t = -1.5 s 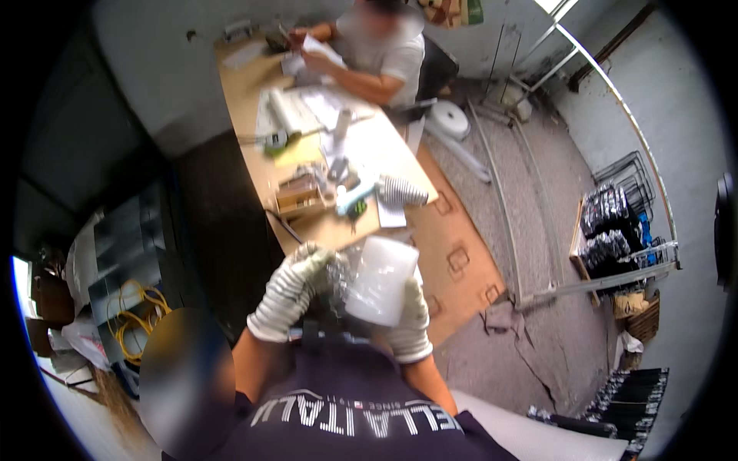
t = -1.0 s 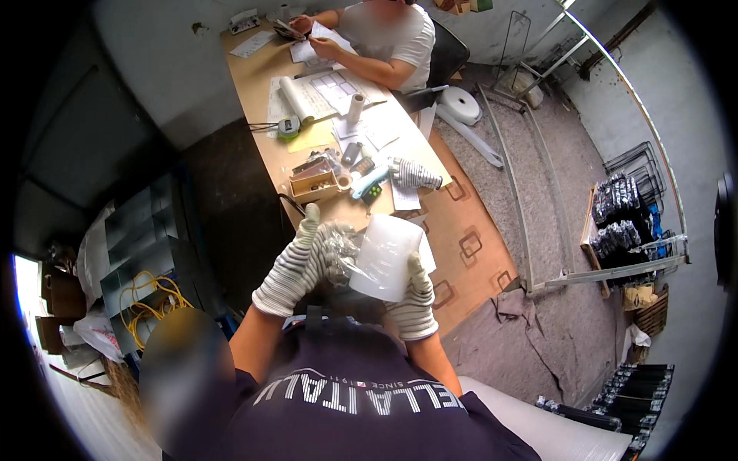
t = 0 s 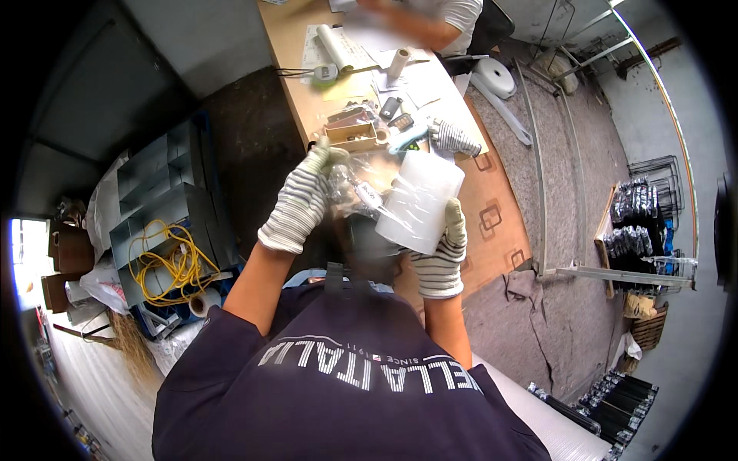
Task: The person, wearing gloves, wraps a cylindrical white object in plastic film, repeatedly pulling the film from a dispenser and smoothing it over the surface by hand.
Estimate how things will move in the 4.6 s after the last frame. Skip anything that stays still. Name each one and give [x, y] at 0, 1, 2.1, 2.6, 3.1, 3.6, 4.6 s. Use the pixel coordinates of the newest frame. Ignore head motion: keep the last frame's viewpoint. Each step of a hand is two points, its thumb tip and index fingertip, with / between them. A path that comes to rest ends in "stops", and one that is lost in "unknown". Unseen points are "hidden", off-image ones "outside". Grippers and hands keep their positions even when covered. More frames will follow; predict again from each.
white roll of plastic stretch film: [419, 202] [380, 212] [411, 231] [444, 245] [478, 243] [490, 246] [456, 243]
left hand: [319, 135]/[352, 152] [318, 164]/[325, 172] [383, 193]/[375, 199] [428, 210]/[430, 214] [465, 216]/[456, 211] [479, 223]/[465, 208] [465, 230]/[436, 208]
right hand: [458, 201]/[423, 176] [431, 212]/[380, 181] [442, 233]/[408, 211] [474, 237]/[431, 213] [506, 236]/[465, 217] [511, 228]/[475, 225] [481, 248]/[477, 230]

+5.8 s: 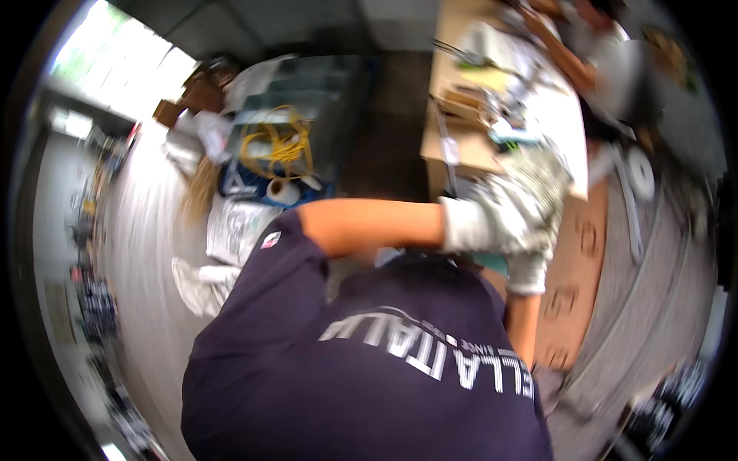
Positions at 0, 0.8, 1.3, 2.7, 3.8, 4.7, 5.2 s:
white roll of plastic stretch film: [533, 190] [526, 222] [513, 224] [467, 218] [506, 245] [525, 248] [511, 234]
left hand: [544, 238]/[560, 186] [533, 187]/[545, 162] [496, 218]/[493, 184] [447, 177]/[443, 174] [421, 165]/[428, 166] [408, 158]/[413, 159] [389, 153]/[389, 154]
right hand: [548, 212]/[544, 187] [559, 218]/[517, 187] [561, 224]/[510, 187] [496, 228]/[477, 198] [560, 240]/[490, 201] [574, 244]/[523, 205] [562, 228]/[516, 200]

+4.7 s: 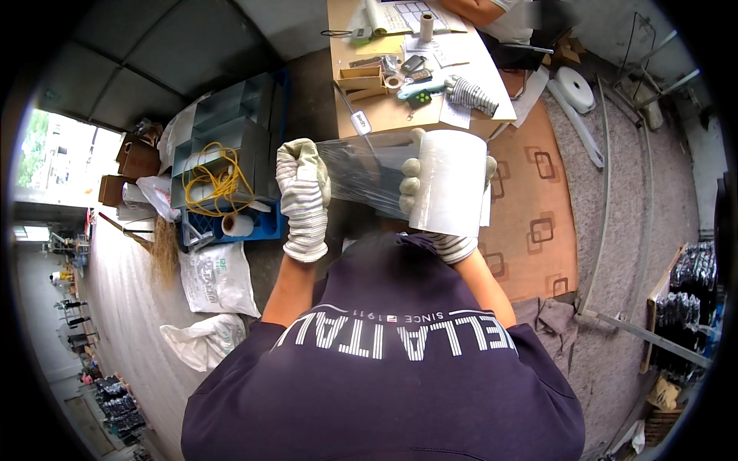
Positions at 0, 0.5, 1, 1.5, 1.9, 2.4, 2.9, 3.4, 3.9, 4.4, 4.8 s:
white roll of plastic stretch film: [449, 182] [433, 176] [407, 189] [438, 177] [418, 186] [418, 174] [411, 179] [428, 187] [460, 191] [463, 196] [443, 189]
left hand: [306, 143]/[311, 142] [296, 147]/[295, 148] [342, 161]/[352, 131] [401, 192]/[413, 176] [388, 213]/[392, 219] [333, 186]/[361, 196] [337, 193]/[363, 204] [327, 202]/[351, 212] [344, 199]/[360, 208] [328, 199]/[343, 206] [303, 193]/[316, 205]
right hand: [501, 159]/[424, 140] [475, 146]/[422, 140] [409, 160]/[398, 144] [430, 154]/[434, 132] [444, 147]/[419, 142] [461, 139]/[413, 143] [435, 147]/[392, 147] [475, 151]/[399, 154] [509, 158]/[424, 134] [503, 160]/[424, 140] [482, 156]/[409, 140]

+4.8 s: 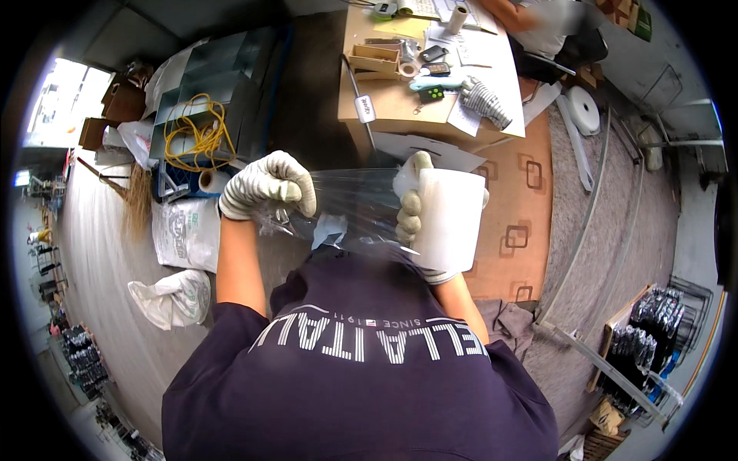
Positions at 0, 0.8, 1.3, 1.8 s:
white roll of plastic stretch film: [447, 219] [311, 125] [233, 117] [243, 109]
left hand: [299, 198]/[309, 206] [273, 140]/[279, 90] [220, 118]/[249, 95] [257, 131]/[230, 84]
right hand: [493, 190]/[421, 155] [364, 106]/[349, 98] [259, 93]/[254, 96] [245, 110]/[248, 110]

